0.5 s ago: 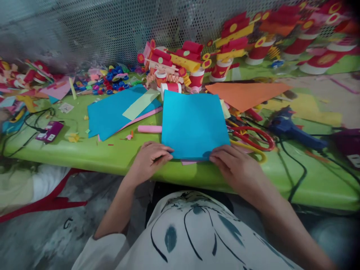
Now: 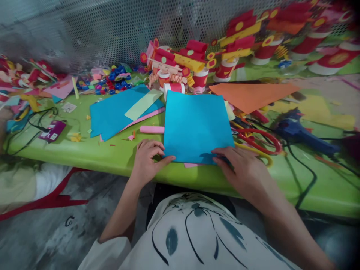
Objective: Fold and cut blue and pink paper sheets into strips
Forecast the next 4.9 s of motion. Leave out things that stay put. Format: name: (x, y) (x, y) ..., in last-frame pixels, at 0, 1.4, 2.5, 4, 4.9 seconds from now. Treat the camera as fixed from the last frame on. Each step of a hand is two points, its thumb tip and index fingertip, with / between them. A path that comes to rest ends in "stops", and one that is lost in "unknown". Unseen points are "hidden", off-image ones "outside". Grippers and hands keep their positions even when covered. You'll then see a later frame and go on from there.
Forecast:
left hand: (173, 155)/(164, 159) (163, 151)/(157, 157) (165, 153)/(156, 154) (201, 185)/(201, 159) (202, 185)/(203, 158)
right hand: (214, 157)/(211, 154) (213, 161)/(215, 163) (216, 163)/(216, 163) (222, 168)/(228, 158) (229, 165)/(227, 162)

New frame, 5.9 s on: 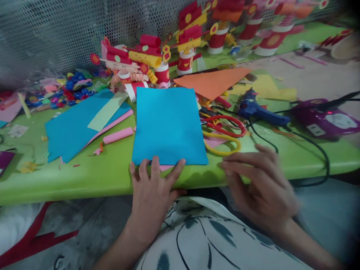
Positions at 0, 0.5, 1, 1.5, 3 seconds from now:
blue paper sheet: (169, 126) (169, 126) (171, 125) (172, 126) (160, 137)
left hand: (177, 187)/(183, 159) (180, 186)/(188, 158) (176, 188)/(168, 156) (157, 187)/(139, 157) (134, 182)/(139, 184)
right hand: (224, 168)/(220, 168) (193, 171)/(189, 169) stops

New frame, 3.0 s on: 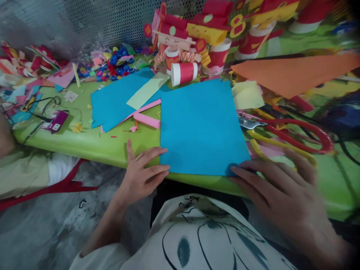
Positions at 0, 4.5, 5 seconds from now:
blue paper sheet: (201, 129) (205, 122) (205, 122)
left hand: (164, 168)/(169, 171) (162, 149)/(157, 155) (162, 151)/(155, 147)

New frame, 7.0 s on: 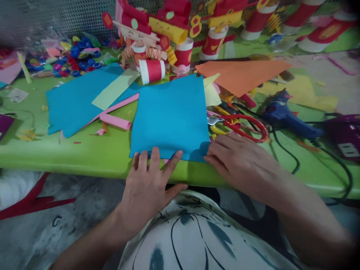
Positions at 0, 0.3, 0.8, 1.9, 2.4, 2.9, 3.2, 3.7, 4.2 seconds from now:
left hand: (180, 181)/(180, 150) (180, 181)/(180, 150) (185, 184)/(190, 150) (168, 177)/(152, 150) (148, 169)/(140, 151) (146, 169)/(140, 153) (142, 167)/(140, 153) (134, 159)/(139, 157) (136, 152)/(136, 156)
right hand: (206, 154)/(212, 159) (207, 154)/(209, 152) (217, 168)/(202, 158) (224, 167)/(203, 158) (219, 165)/(203, 159) (230, 170)/(224, 164) (202, 161)/(193, 157) (204, 159)/(195, 156) (200, 152)/(200, 156)

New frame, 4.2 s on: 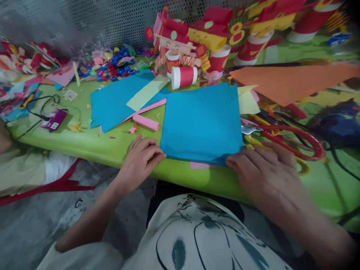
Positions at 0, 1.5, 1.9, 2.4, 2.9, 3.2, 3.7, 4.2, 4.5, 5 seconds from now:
left hand: (164, 153)/(162, 157) (194, 179)/(185, 154) (202, 186)/(197, 153) (198, 186)/(203, 154) (194, 193)/(218, 154) (191, 190)/(215, 154) (192, 188)/(198, 151) (170, 170)/(172, 160) (167, 163)/(170, 159) (168, 154)/(167, 158)
right hand: (231, 162)/(230, 166) (230, 157)/(230, 159) (231, 156)/(229, 161) (240, 161)/(227, 161) (274, 175)/(256, 164) (221, 178)/(223, 157) (234, 177)/(233, 161) (245, 168)/(236, 164) (246, 161)/(238, 161) (234, 153)/(241, 160)

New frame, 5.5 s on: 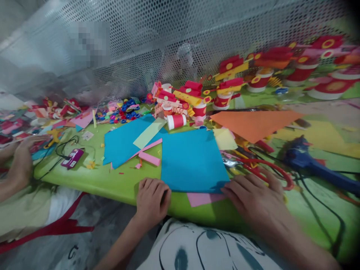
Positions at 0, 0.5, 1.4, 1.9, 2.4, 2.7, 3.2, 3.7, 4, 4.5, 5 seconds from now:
left hand: (167, 189)/(168, 193) (164, 191)/(166, 192) (164, 189)/(168, 185) (163, 188)/(166, 182) (163, 187)/(167, 182) (163, 187)/(168, 183) (169, 187)/(175, 184) (171, 189)/(177, 187) (169, 189)/(172, 190) (165, 185)/(168, 190) (165, 183)/(167, 175)
right hand: (223, 185)/(225, 189) (223, 186)/(224, 191) (224, 191)/(223, 188) (223, 190)/(219, 187) (232, 188)/(220, 186) (232, 190)/(219, 184) (232, 189)/(220, 186) (215, 192)/(206, 190) (210, 194)/(205, 190) (208, 186)/(207, 188) (205, 184)/(208, 186)

